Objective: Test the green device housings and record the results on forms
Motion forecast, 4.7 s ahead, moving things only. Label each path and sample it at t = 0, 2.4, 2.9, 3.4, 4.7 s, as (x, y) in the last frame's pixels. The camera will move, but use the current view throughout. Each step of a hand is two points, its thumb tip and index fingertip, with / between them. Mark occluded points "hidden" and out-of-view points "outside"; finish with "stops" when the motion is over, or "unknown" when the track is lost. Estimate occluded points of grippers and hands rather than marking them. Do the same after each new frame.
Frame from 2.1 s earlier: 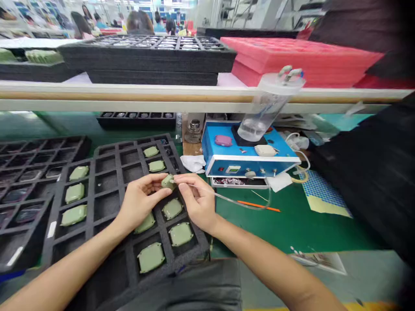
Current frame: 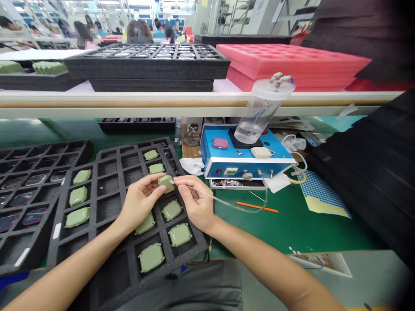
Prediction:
green device housing: (77, 218) hidden hidden hidden (85, 209)
left hand: (171, 186)/(167, 175) outside outside outside (105, 201)/(107, 190)

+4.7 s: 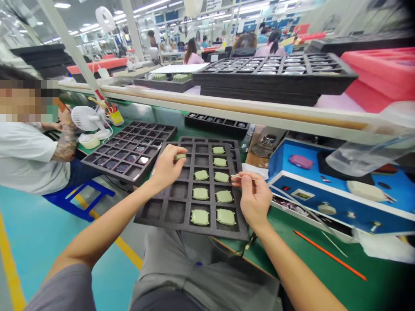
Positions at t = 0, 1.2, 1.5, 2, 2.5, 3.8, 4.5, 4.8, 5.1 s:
green device housing: (180, 156) (230, 172) (230, 172) (230, 171) stops
clear test hose with nozzle: (310, 216) (291, 205) (291, 205) (294, 205) (302, 208) stops
left hand: (184, 160)/(187, 154) (234, 178)/(230, 167) stops

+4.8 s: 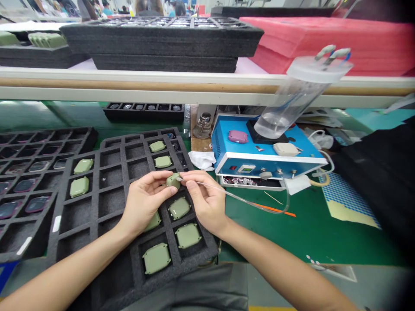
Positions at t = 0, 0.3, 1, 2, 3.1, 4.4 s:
green device housing: (174, 181) (173, 181) (139, 171) stops
green device housing: (80, 187) (80, 187) hidden (117, 170) (176, 183) (176, 183)
clear test hose with nozzle: (255, 206) (255, 207) (260, 214) (262, 213) (254, 211) (255, 210)
left hand: (181, 189)/(173, 175) (182, 189)/(174, 176) (142, 169)/(148, 158) (125, 174)/(122, 168) (184, 188)/(177, 180) (184, 187)/(177, 181)

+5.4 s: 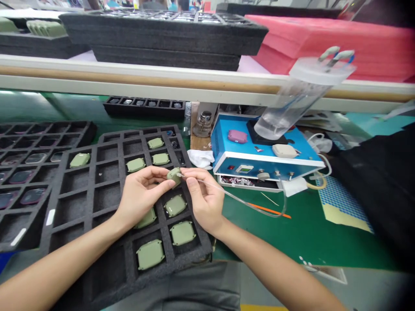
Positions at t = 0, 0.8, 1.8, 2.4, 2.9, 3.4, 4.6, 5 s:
green device housing: (174, 175) (176, 174) (176, 172) (176, 174) (176, 174) (176, 173) (135, 154) (133, 151)
green device housing: (80, 160) (80, 160) (80, 160) (80, 160) (80, 160) (80, 160) hidden (89, 164)
left hand: (178, 183)/(169, 175) (178, 181)/(169, 174) (177, 181)/(165, 172) (176, 181)/(167, 173) (176, 181)/(166, 174) (176, 182)/(166, 174) (134, 151)/(142, 145) (94, 156)/(88, 160)

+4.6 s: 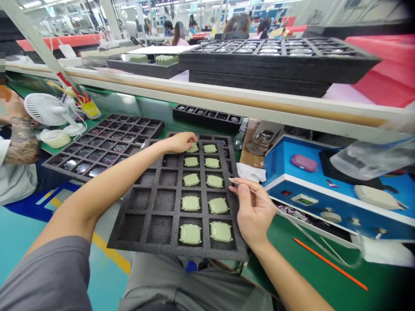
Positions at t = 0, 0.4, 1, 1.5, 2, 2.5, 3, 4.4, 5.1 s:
green device housing: hidden (157, 147) (176, 139) (229, 168) stops
clear test hose with nozzle: (313, 240) (310, 238) (316, 241) (314, 235) (306, 229) (306, 228) (306, 228) (312, 232) (311, 233)
left hand: (191, 145)/(197, 142) (163, 142)/(157, 143) (180, 144)/(178, 135) (228, 175)/(221, 168) (233, 182)/(223, 172) stops
right hand: (242, 186)/(236, 183) (241, 186)/(236, 184) (244, 186)/(239, 182) (252, 187)/(246, 182) (251, 185)/(246, 181) (251, 185)/(246, 180) (248, 183)/(242, 179) (245, 182)/(240, 177) unknown

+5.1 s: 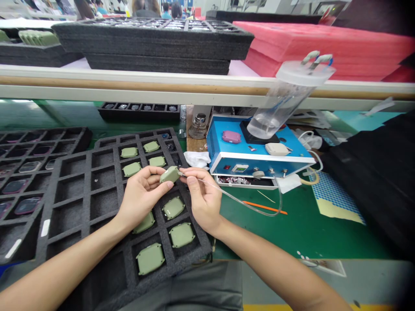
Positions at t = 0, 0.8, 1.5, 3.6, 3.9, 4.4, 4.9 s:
green device housing: (170, 175) (170, 175) (133, 199) (116, 286) stops
beige device housing: hidden hidden hidden (174, 184) (170, 186) (164, 181) (168, 181)
clear test hose with nozzle: (249, 207) (248, 207) (256, 214) hidden (247, 212) (244, 211) (241, 208)
left hand: (178, 184)/(167, 175) (178, 183)/(167, 176) (137, 206)/(136, 192) (174, 188)/(174, 177) (175, 193)/(174, 180) (168, 186)/(164, 175) (173, 189)/(165, 180)

